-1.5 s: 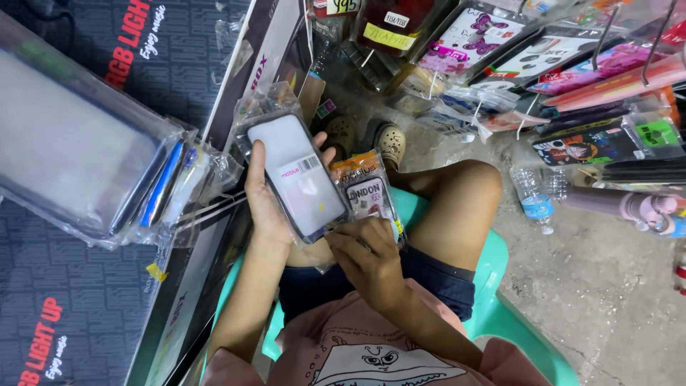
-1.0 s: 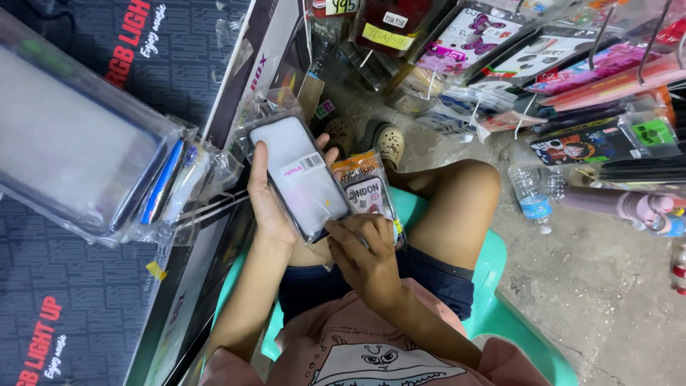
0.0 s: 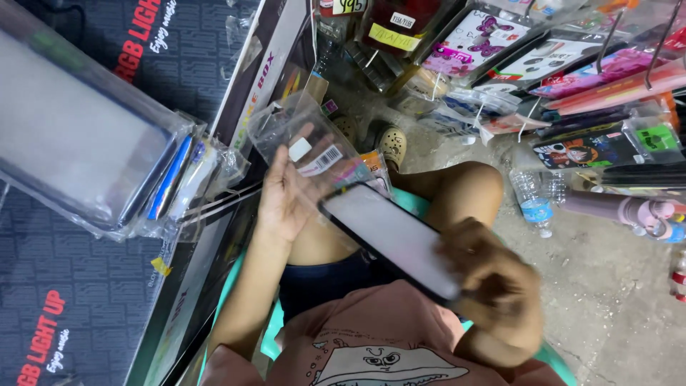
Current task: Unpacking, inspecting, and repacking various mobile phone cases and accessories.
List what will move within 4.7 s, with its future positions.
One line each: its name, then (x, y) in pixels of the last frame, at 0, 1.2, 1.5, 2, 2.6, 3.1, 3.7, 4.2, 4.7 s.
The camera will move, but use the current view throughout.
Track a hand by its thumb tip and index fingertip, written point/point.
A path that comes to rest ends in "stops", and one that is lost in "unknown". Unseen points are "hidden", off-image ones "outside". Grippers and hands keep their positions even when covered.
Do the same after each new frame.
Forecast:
black-rimmed phone case with anime print: (391, 242) (371, 204) (333, 205) (317, 191) (325, 205) (330, 210) (326, 208) (330, 203) (324, 202)
clear plastic bag with barcode label: (308, 155) (349, 251) (341, 274) stops
white foam insert sheet: (391, 240) (371, 202) (332, 203) (315, 187) (327, 192) (393, 198) (455, 192) (374, 241) (367, 248)
green and pink wipe sachet: hidden hidden hidden hidden (312, 225) (340, 225) (341, 225) (347, 219) (340, 234)
left hand: (278, 147)/(309, 129) (350, 209)/(351, 206) (295, 153)/(349, 149) (267, 146)/(344, 161) (290, 151)/(353, 166) (304, 159)/(365, 170) (291, 155)/(355, 162) (301, 158)/(356, 158) (292, 153)/(352, 159)
right hand: (450, 300)/(464, 283) (410, 266)/(435, 251) (359, 272)/(371, 260) (342, 267)/(334, 249) (339, 254)/(350, 226) (420, 218)/(460, 201) (488, 198)/(513, 177) (343, 249)/(366, 195) (343, 254)/(342, 215)

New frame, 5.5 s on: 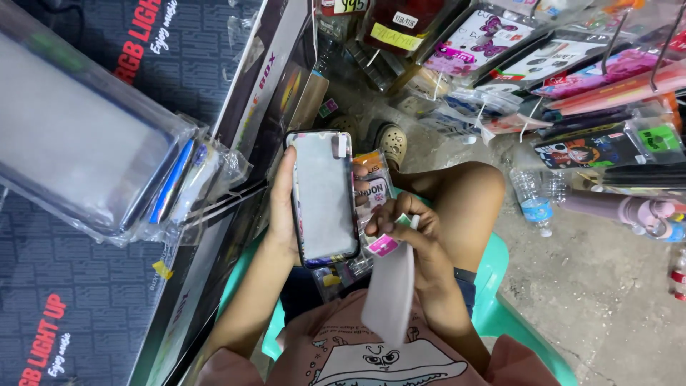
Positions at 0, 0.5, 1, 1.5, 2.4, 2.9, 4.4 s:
black-rimmed phone case with anime print: (324, 198) (341, 208) (340, 216) (331, 205) (358, 213) (354, 213) (343, 220)
white foam insert sheet: (391, 287) (393, 272) (391, 277) (418, 274) (413, 269) (406, 269) (413, 274)
clear glass screen protector: (325, 195) (343, 206) (347, 219) (404, 194) (377, 213) (369, 211) (383, 202)
left hand: (285, 148)/(350, 157) (326, 168)/(368, 169) (328, 178)/(374, 182) (311, 171)/(350, 161) (330, 175)/(352, 166) (330, 167)/(357, 164) (342, 175)/(345, 149)
right hand: (386, 228)/(401, 223) (391, 207)/(393, 189) (368, 227)/(379, 219) (422, 206)/(426, 205) (398, 213)/(409, 206) (388, 212)/(399, 209) (408, 204)/(410, 203)

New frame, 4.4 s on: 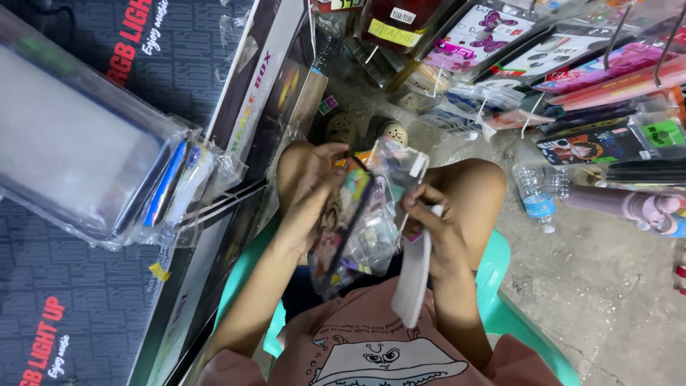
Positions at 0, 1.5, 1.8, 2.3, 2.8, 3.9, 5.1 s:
black-rimmed phone case with anime print: (343, 220) (355, 217) (355, 219) (356, 220) (355, 219) (358, 223) (362, 221)
white foam insert sheet: (414, 273) (393, 265) (395, 267) (397, 266) (395, 268) (396, 268) (389, 263)
clear glass screen protector: (384, 202) (359, 214) (358, 217) (357, 217) (356, 215) (358, 219) (362, 218)
left hand: (342, 175)/(346, 148) (358, 176)/(376, 170) (355, 174)/(373, 170) (355, 173)/(374, 165) (347, 168)/(372, 175) (339, 164)/(370, 169) (363, 193)/(368, 179)
right hand: (409, 204)/(411, 202) (374, 207)/(386, 205) (373, 209)/(386, 208) (375, 206)/(394, 200) (375, 210)/(391, 204) (374, 209)/(390, 205) (355, 236)/(374, 201)

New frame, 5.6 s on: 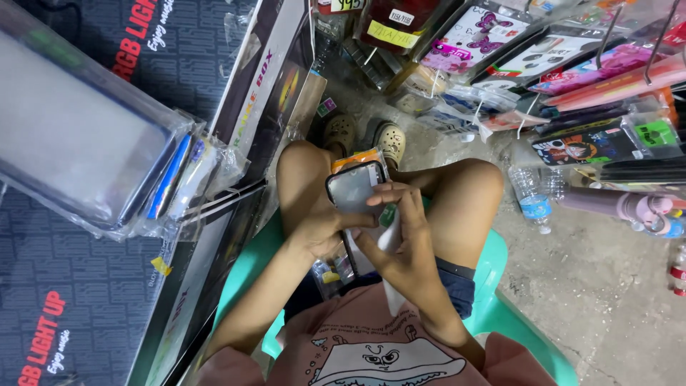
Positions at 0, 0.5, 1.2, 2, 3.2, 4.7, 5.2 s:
black-rimmed phone case with anime print: (363, 219) (369, 223) (367, 222) (363, 228) (355, 215) (365, 199) (367, 197)
white foam insert sheet: (392, 263) (390, 268) (409, 263) (378, 245) (355, 213) (364, 197) (365, 195)
green and pink wipe sachet: (387, 217) (383, 215) (378, 214) (355, 239) hidden hidden hidden
left hand: (370, 221)/(378, 198) (367, 214)/(385, 208) (360, 199)/(372, 193) (352, 187)/(369, 182) (320, 158)/(350, 155) unknown
right hand: (357, 234)/(374, 201) (351, 237)/(364, 204) (383, 221)/(389, 198) (358, 234)/(369, 195) (354, 284)/(361, 268) (377, 231)/(377, 202) (375, 221)/(387, 202)

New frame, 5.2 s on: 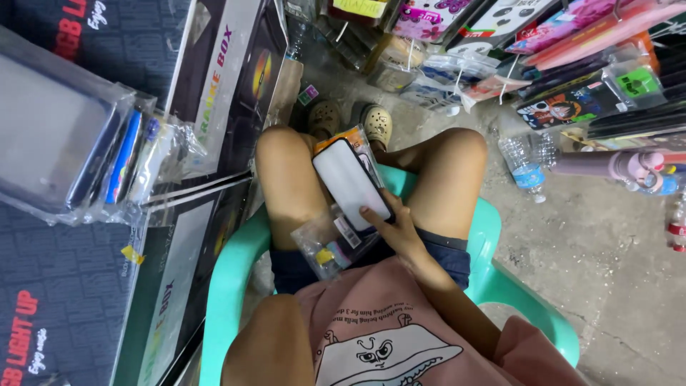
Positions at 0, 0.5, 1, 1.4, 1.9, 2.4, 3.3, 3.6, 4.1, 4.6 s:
black-rimmed phone case with anime print: (353, 187) (363, 189) (358, 196) (366, 187) (404, 171) (382, 151) (382, 148) (389, 150) (380, 164) (377, 246)
clear plastic bag with barcode label: (332, 240) (332, 240) (332, 240) (332, 240) (331, 215) (303, 115) (268, 111) (264, 111) (219, 120) (181, 101)
white foam insert sheet: (350, 186) (359, 189) (355, 195) (365, 185) (404, 168) (382, 149) (382, 146) (389, 147) (381, 161) (376, 245)
right hand: (362, 210)/(374, 191) (370, 210)/(384, 191) (366, 213)/(381, 192) (376, 206)/(378, 189) (391, 204)/(389, 176) (390, 173)/(368, 156) (386, 162)/(363, 149) (390, 165)/(364, 150) (389, 184)/(362, 170) (395, 261)/(372, 195)

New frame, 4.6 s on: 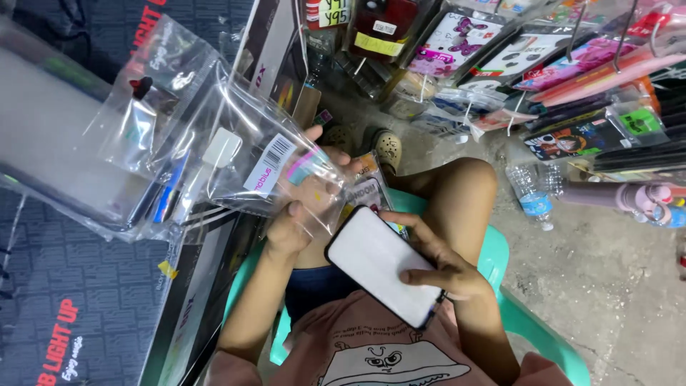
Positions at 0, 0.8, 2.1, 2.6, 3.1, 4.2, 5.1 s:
black-rimmed phone case with anime print: (386, 267) (379, 235) (361, 190) (369, 185) (382, 178) (388, 143) (376, 145)
clear plastic bag with barcode label: (220, 139) (313, 116) (319, 133) (351, 128) (373, 125) (385, 135) (369, 124)
white foam insert sheet: (385, 266) (378, 234) (361, 189) (369, 185) (382, 178) (388, 145) (376, 145)
left hand: (303, 211)/(317, 128) (343, 185)/(360, 171) (348, 188)/(344, 155) (362, 199)/(363, 164) (363, 208)/(369, 167) (378, 219)/(389, 186) (363, 208)/(382, 183)
right hand: (403, 282)/(383, 218) (383, 253)/(401, 202) (398, 260)/(412, 197) (386, 257)/(410, 195) (385, 256)/(412, 192) (406, 213)/(418, 197) (405, 204)/(417, 194)

